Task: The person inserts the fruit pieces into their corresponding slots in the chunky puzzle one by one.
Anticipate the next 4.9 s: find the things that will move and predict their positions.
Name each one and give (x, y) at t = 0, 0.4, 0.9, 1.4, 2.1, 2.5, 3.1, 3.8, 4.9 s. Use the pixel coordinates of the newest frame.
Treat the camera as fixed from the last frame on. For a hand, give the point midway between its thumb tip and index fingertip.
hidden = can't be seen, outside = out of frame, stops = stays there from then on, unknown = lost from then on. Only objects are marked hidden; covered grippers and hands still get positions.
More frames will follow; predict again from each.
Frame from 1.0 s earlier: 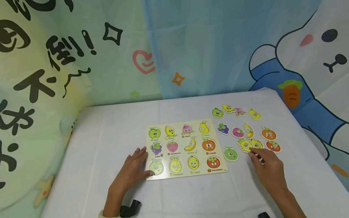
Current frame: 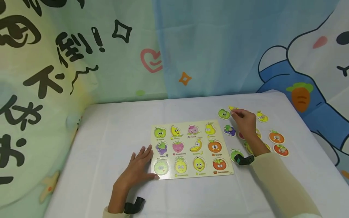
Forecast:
green apple puzzle piece: (224, 114) (224, 114) (222, 113) (218, 110) (198, 111) (187, 115) (172, 122) (162, 130) (160, 131)
right hand: (236, 111) (232, 111) (229, 112) (225, 108) (205, 111) (195, 114) (181, 121) (170, 129) (167, 130)

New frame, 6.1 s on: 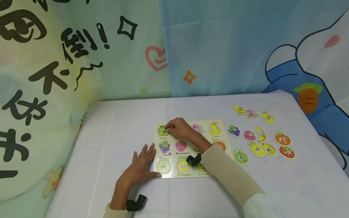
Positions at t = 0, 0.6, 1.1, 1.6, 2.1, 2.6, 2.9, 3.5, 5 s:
yellow mango puzzle piece: (239, 110) (239, 110) (239, 110) (239, 110) (239, 110) (239, 110) (238, 110) (238, 109) (215, 114)
right hand: (173, 128) (185, 121) (200, 112) (217, 109) (240, 104) (248, 107) (245, 108) (244, 108) (221, 110)

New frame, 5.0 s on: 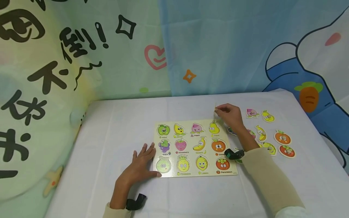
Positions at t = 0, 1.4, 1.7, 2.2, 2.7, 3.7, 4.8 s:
yellow mango puzzle piece: (214, 113) (183, 125) (181, 126) (178, 128) stops
right hand: (221, 109) (192, 125) (190, 126) (186, 128) (185, 128) (184, 129) (192, 124)

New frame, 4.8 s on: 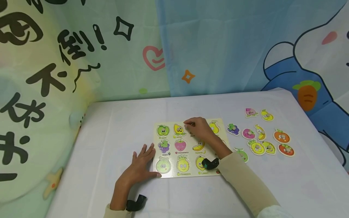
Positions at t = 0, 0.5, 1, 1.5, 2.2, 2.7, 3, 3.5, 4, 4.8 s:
pink peach puzzle piece: (251, 113) (251, 113) (251, 113) (251, 113) (251, 113) (248, 114) (247, 114) (239, 109) (224, 113) (204, 123)
right hand: (191, 124) (203, 116) (221, 112) (242, 107) (256, 109) (251, 112) (250, 112) (244, 108) (230, 112) (210, 121)

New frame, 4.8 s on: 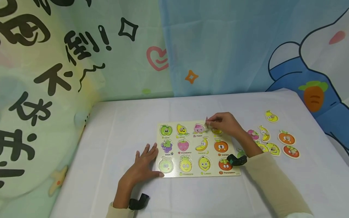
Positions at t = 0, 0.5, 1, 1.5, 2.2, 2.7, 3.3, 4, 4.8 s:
pink peach puzzle piece: (207, 124) (205, 126) (200, 127) stops
right hand: (213, 122) (212, 125) (206, 127) (205, 128) (205, 127) (210, 125) (230, 119) (264, 111) (276, 115)

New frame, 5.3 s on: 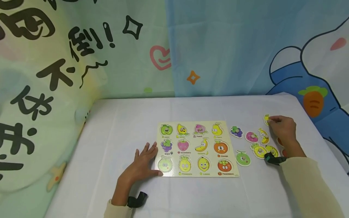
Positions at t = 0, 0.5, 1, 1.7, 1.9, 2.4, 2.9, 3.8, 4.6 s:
yellow pear puzzle piece: (268, 120) (262, 119) (246, 116) (227, 123) (224, 125) (220, 127) stops
right hand: (273, 119) (267, 117) (252, 116) (234, 122) (230, 125) (226, 127) (223, 128) (222, 129) (240, 122)

